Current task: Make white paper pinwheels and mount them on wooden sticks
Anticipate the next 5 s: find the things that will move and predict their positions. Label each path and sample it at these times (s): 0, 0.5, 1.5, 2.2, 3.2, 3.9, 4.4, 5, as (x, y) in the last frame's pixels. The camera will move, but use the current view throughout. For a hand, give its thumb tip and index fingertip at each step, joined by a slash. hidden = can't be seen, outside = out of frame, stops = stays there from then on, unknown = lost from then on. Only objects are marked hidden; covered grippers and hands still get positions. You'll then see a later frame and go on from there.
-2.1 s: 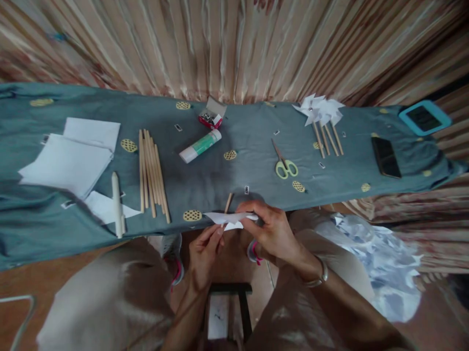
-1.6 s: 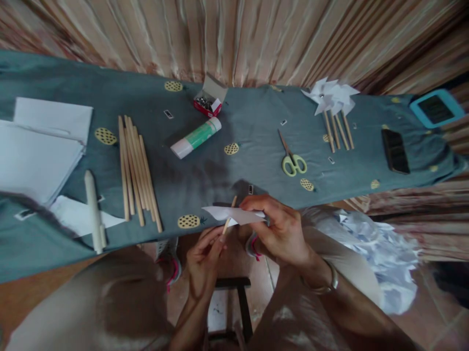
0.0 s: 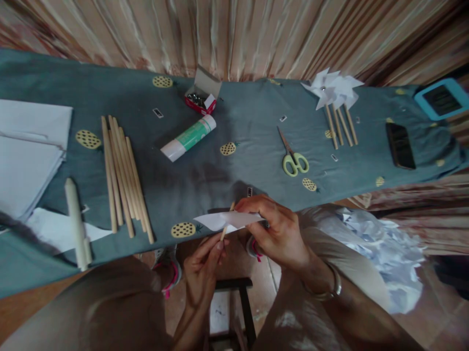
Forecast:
white paper pinwheel: (229, 221) (227, 221) (225, 208) stops
wooden stick: (226, 226) (226, 226) (224, 268) (234, 278) (233, 285) (230, 278) (229, 275) (230, 274)
left hand: (223, 242)/(222, 232) (223, 241)/(222, 233) (233, 256)/(226, 238) (241, 257)/(235, 246) (238, 264)/(235, 249) (237, 265)/(232, 248) (236, 264)/(234, 252) (237, 262)/(235, 251)
right hand: (248, 215)/(236, 216) (247, 215)/(236, 215) (227, 206)/(234, 200) (224, 206)/(227, 200) (226, 204)/(226, 198) (224, 207)/(231, 199) stops

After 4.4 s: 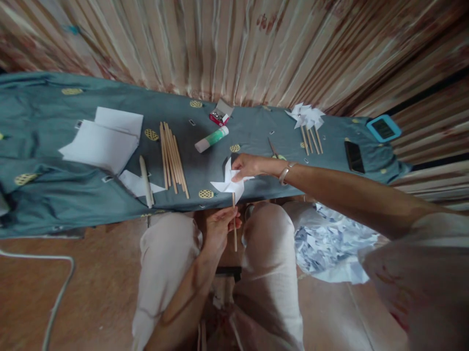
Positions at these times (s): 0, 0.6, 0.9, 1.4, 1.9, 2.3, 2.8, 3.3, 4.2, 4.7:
white paper pinwheel: (232, 181) (232, 182) (231, 182) (233, 183) (245, 143) (264, 124) (265, 128) (263, 125) (256, 121) (257, 120)
wooden stick: (234, 220) (235, 220) (235, 220) (234, 223) (247, 194) (258, 167) (252, 164) (252, 161) (249, 159) (249, 158)
left hand: (240, 210)/(237, 210) (241, 209)/(238, 210) (241, 209)/(238, 210) (240, 213)/(237, 210) (257, 183)/(249, 182) (268, 160)/(259, 160) (262, 157)/(255, 158) (262, 155)/(253, 156) (258, 152)/(250, 153) (258, 153)/(250, 153)
right hand: (232, 185)/(237, 180) (232, 184)/(237, 180) (233, 182)/(236, 180) (228, 178)/(232, 177) (289, 133)/(276, 140) (293, 130)/(279, 137) (287, 123)/(287, 119) (280, 128)/(282, 126) (265, 135)/(267, 131) (263, 132)/(263, 139)

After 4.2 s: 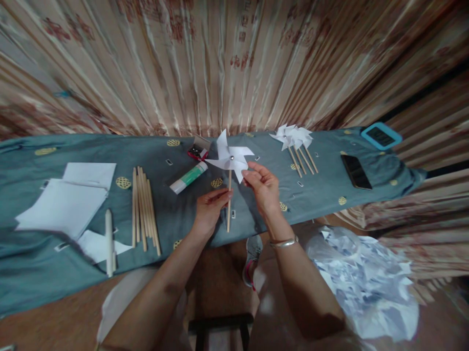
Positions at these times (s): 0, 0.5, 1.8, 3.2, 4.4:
white paper pinwheel: (232, 158) (231, 158) (236, 161) (230, 159) (246, 166)
wooden stick: (229, 199) (229, 198) (230, 203) (228, 200) (234, 209)
left hand: (237, 193)/(231, 190) (237, 193)/(231, 190) (238, 197)/(234, 195) (235, 195)/(230, 192) (243, 203)/(240, 201)
right hand: (242, 172)/(247, 166) (238, 172)/(242, 176) (254, 165)/(253, 165) (240, 173)/(239, 176) (265, 161)/(261, 156)

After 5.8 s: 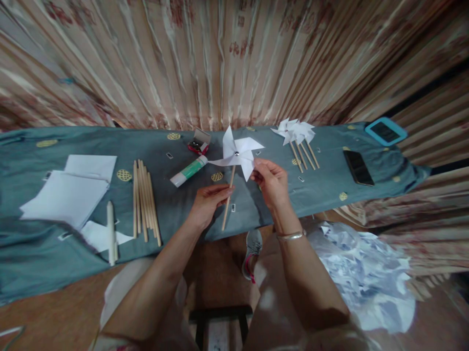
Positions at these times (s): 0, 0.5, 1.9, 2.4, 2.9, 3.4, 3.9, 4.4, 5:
right hand: (253, 162)/(253, 164) (248, 164)/(249, 166) (241, 167)/(243, 170) (247, 164)/(244, 171) (261, 159)/(263, 167) (249, 165)/(250, 175) (241, 170)/(243, 178) (236, 172)/(240, 182) (255, 161)/(254, 177)

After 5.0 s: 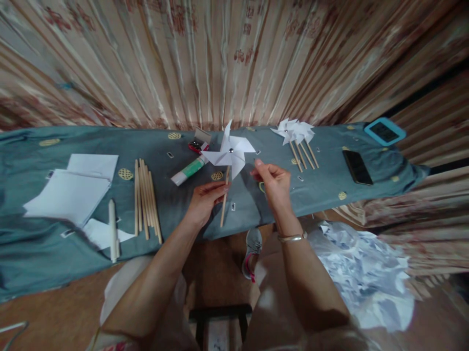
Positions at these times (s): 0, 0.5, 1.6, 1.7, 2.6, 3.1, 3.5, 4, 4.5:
white paper pinwheel: (231, 151) (241, 157) (229, 152) (228, 151) (222, 150) (231, 147) (367, 229) (315, 169) (283, 127)
wooden stick: (225, 193) (231, 198) (225, 195) (224, 193) (224, 195) (234, 198) (344, 262) (314, 205) (290, 152)
left hand: (233, 186)/(228, 184) (239, 192)/(235, 190) (233, 188)/(229, 185) (233, 188)/(228, 185) (233, 186)/(228, 183) (228, 184)/(226, 183) (231, 193)/(227, 190) (254, 194)/(249, 190) (270, 199)/(268, 197)
right hand: (255, 160)/(253, 176) (261, 157)/(263, 162) (244, 167)/(245, 174) (242, 168)/(243, 175) (231, 181)/(233, 187) (228, 197)/(229, 203) (334, 268)/(327, 270) (309, 210)/(306, 212) (288, 156)/(291, 158)

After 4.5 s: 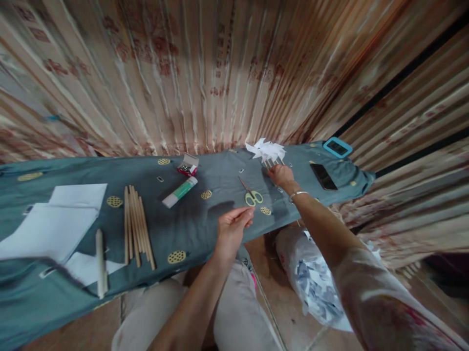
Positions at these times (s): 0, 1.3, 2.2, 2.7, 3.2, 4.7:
white paper square: (50, 232) (50, 232) (44, 232) (47, 231) (46, 233) (220, 221)
left hand: (255, 210)/(254, 209) (130, 299)/(120, 306) (64, 242)/(66, 237) (55, 242)/(56, 241) (53, 242)/(54, 246) (212, 237)/(218, 239)
right hand: (268, 173)/(271, 174) (184, 205)/(182, 209) (195, 210)/(194, 214) (195, 212)/(193, 214) (197, 211)/(196, 213) (230, 224)/(229, 226)

